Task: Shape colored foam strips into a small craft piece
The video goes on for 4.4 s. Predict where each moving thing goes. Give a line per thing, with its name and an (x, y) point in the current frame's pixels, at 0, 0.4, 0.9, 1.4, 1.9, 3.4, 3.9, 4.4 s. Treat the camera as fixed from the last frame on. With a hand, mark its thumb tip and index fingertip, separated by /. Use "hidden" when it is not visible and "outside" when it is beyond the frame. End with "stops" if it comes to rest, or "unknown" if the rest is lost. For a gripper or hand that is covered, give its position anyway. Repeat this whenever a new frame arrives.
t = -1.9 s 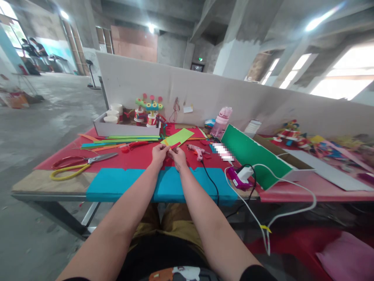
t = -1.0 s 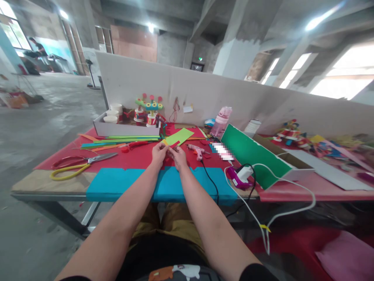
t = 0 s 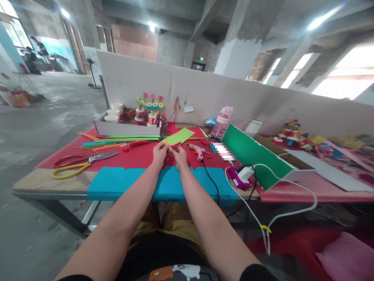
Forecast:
left hand: (169, 144)/(167, 148) (171, 144)/(170, 148) (172, 146)/(171, 146) (170, 144)/(168, 145) (174, 146)/(172, 145) (170, 147)/(169, 149) (168, 143)/(166, 146) (175, 151)/(172, 152)
right hand: (169, 147)/(172, 148) (172, 145)/(175, 146) (172, 145)/(176, 148) (170, 146)/(174, 148) (174, 145)/(177, 147) (177, 146)/(176, 148) (183, 145)/(183, 147) (173, 146)/(172, 148)

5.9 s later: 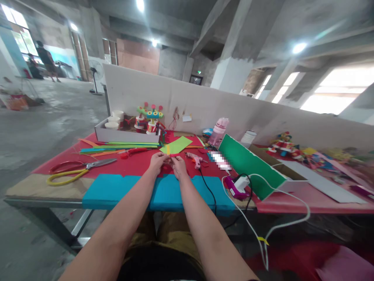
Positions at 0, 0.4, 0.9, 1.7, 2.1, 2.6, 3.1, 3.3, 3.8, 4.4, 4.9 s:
left hand: (171, 155)/(167, 157) (171, 155)/(166, 157) (171, 156)/(168, 157) (172, 155)/(168, 156) (173, 155)/(168, 157) (172, 155)/(168, 157) (168, 151)/(166, 155) (165, 148)/(164, 153) (171, 153)/(168, 155) stops

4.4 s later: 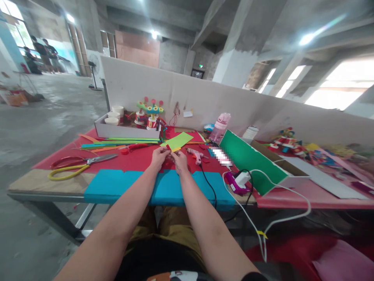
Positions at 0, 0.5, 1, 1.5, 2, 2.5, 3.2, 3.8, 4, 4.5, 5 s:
right hand: (171, 151)/(173, 153) (172, 151)/(174, 151) (172, 151)/(174, 151) (173, 150)/(174, 151) (175, 150)/(175, 152) (182, 149)/(181, 151) (173, 151)/(174, 151) (172, 150)/(173, 150) (172, 150)/(173, 150) (172, 150)/(171, 150) (176, 149)/(174, 151)

